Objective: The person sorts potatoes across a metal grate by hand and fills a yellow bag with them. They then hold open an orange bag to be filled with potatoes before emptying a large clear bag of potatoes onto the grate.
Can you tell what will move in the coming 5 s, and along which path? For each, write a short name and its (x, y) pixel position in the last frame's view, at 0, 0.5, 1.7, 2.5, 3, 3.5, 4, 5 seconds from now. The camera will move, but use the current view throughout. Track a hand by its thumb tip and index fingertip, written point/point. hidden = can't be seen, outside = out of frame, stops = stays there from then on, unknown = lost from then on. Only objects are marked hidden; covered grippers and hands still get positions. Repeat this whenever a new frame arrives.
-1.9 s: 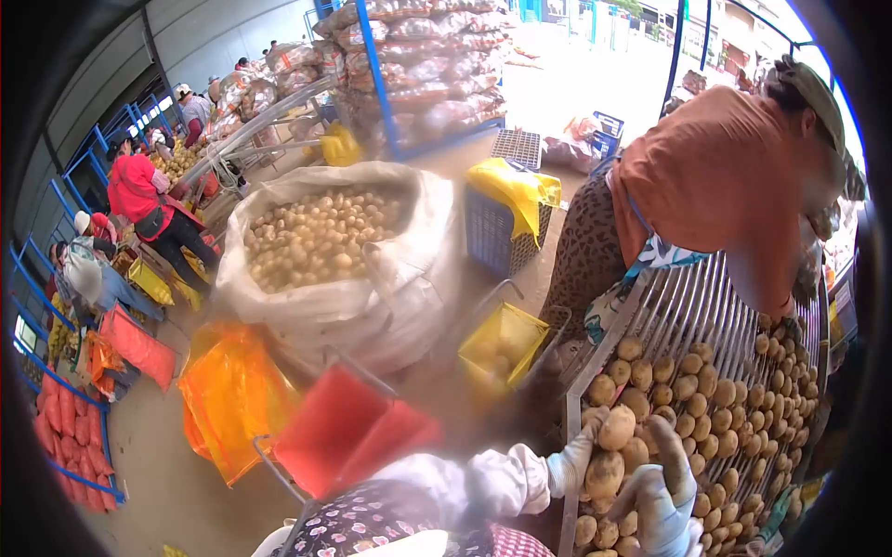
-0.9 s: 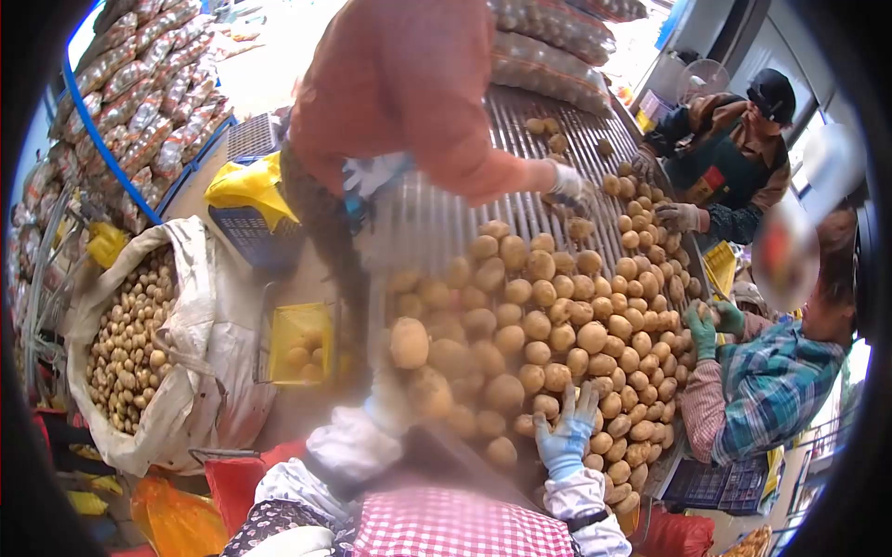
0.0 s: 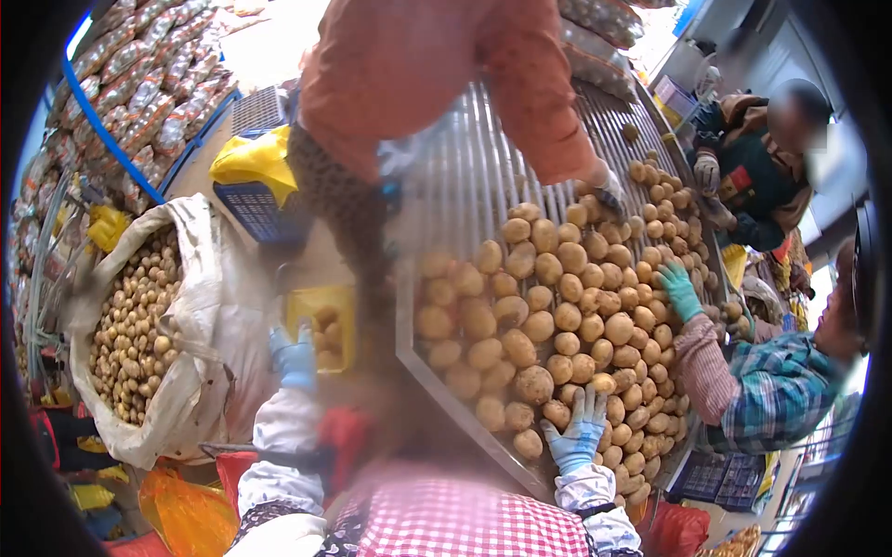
handful of potatoes: hidden hidden hidden (627, 390) (636, 412) (676, 381) (663, 397) (555, 417)
left hand: (307, 320)/(280, 301) (527, 431)/(532, 388) (618, 343)/(627, 325) (582, 318)/(583, 287) (623, 333)/(633, 299) (562, 253)/(555, 221) (642, 329)/(659, 334) (500, 379)/(520, 379)
right hand: (544, 428)/(579, 391) (581, 448)/(609, 424) (615, 429)/(611, 426) (647, 385)/(629, 376) (658, 381)/(634, 373) (703, 359)/(669, 358) (691, 375)/(661, 366) (599, 406)/(593, 383)

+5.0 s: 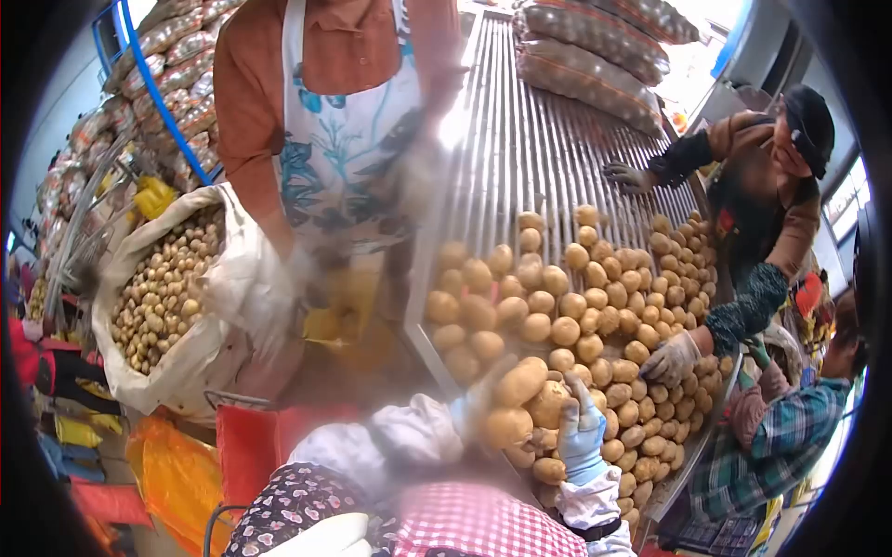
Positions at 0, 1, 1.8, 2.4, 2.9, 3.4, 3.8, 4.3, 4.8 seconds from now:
yellow mesh bag: (343, 306) (343, 306) (332, 310) (332, 312) (331, 314) (299, 289) (324, 330) (425, 446) (467, 523)
left hand: (485, 368)/(503, 370) (337, 337)/(345, 351) (344, 351)/(352, 363) (345, 352)/(357, 365) (346, 348)/(358, 364) (327, 325)/(333, 345) (337, 368)/(337, 385) (380, 463)/(367, 471) (426, 534)/(423, 526)
right hand: (565, 396)/(565, 377) (434, 334)/(427, 316) (377, 271)/(362, 261) (375, 275)/(366, 269) (392, 282)/(379, 276) (408, 320)/(399, 294) (472, 388)/(475, 358) (468, 498)/(465, 496) (461, 546)/(461, 547)

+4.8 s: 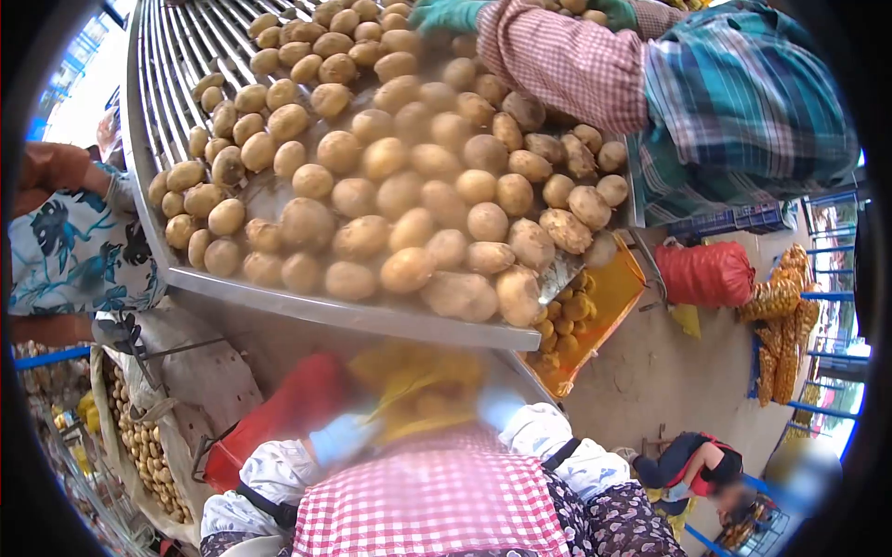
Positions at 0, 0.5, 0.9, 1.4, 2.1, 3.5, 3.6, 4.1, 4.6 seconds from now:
yellow mesh bag: (421, 391) (462, 408) (514, 439) (579, 472) (574, 484) hidden hidden hidden hidden
left hand: (384, 440)/(381, 431) (401, 414)/(397, 408) (480, 438)/(468, 435) (598, 470)/(589, 468) (572, 444)/(566, 432) unknown
right hand: (480, 398)/(484, 397) (496, 450)/(496, 455) (531, 471)/(525, 470) (539, 505)/(533, 505) (558, 512)/(554, 510) unknown

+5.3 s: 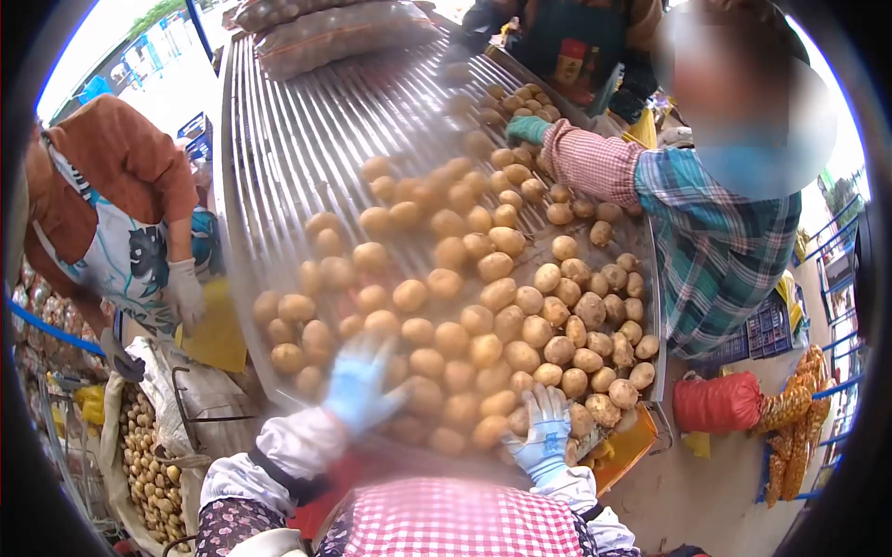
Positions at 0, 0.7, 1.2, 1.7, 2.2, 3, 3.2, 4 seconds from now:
large round potato: hidden hidden hidden hidden (586, 452) (609, 441) (594, 437) hidden
left hand: (415, 396)/(401, 341) (503, 389)/(522, 339) (506, 443)/(532, 400) (522, 440)/(542, 401) (568, 391)/(579, 393) (559, 444)/(586, 397) (596, 463)/(610, 408) (546, 444)/(560, 391)
right hand: (499, 432)/(527, 392) (620, 441)/(645, 427) (563, 446)/(567, 427) (591, 427)/(618, 401) (623, 423)/(633, 399) (628, 434)/(605, 421) (596, 429)/(582, 414) (593, 426)/(600, 415)

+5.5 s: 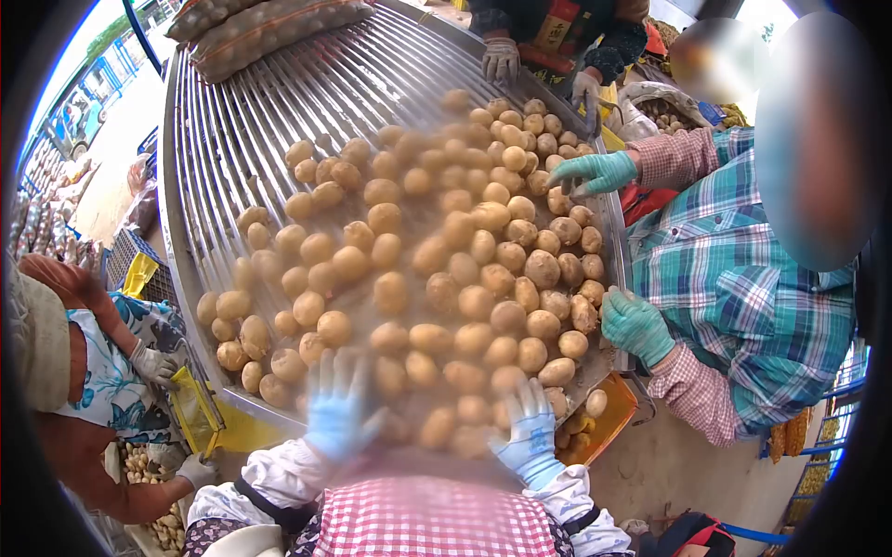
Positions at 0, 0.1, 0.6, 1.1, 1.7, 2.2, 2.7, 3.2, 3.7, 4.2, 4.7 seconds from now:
left hand: (391, 416)/(378, 367) (389, 423)/(383, 378) (383, 400)/(362, 351) (312, 345)/(279, 291) (312, 402)/(303, 374) (219, 344)/(244, 339) (314, 361)/(336, 336) (321, 299)/(326, 289) (314, 286)/(320, 278) (309, 348)/(312, 332) (252, 281)/(244, 275)
right hand: (491, 424)/(513, 380) (490, 420)/(509, 380) (489, 439)/(506, 395) (471, 468)/(492, 417) (468, 450)/(476, 414) (419, 417)/(423, 380) (451, 401)/(464, 370) (500, 411)/(524, 382) (522, 458)/(530, 451) (553, 436)/(557, 432) (430, 392)/(446, 360)

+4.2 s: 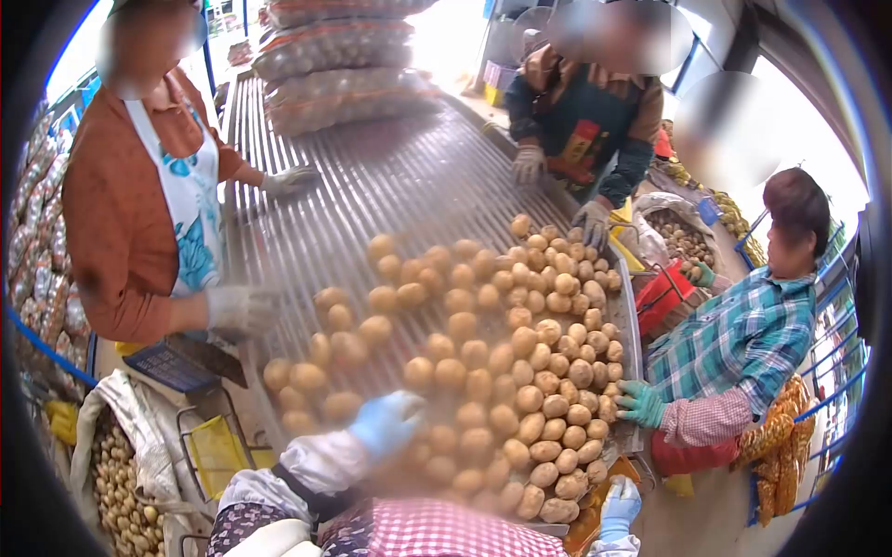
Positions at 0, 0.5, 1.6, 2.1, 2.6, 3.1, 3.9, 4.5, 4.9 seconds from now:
handful of potatoes: hidden hidden hidden hidden hidden hidden hidden (443, 368) (427, 420)
left hand: (417, 410)/(418, 396) (354, 341)/(342, 334) (449, 397)/(456, 388) (407, 446)/(401, 414) (395, 455)/(383, 422) (387, 459)/(372, 425) (388, 449)/(374, 413) (381, 355)/(416, 360) (389, 382)/(420, 382)
right hand: (609, 483)/(609, 483) (509, 455)/(527, 427) (611, 403)/(611, 392) (577, 394)/(580, 384) (586, 340)/(594, 334) (513, 357)/(514, 350) (551, 299)/(553, 278) (480, 338)/(476, 320) (472, 410)/(482, 380)

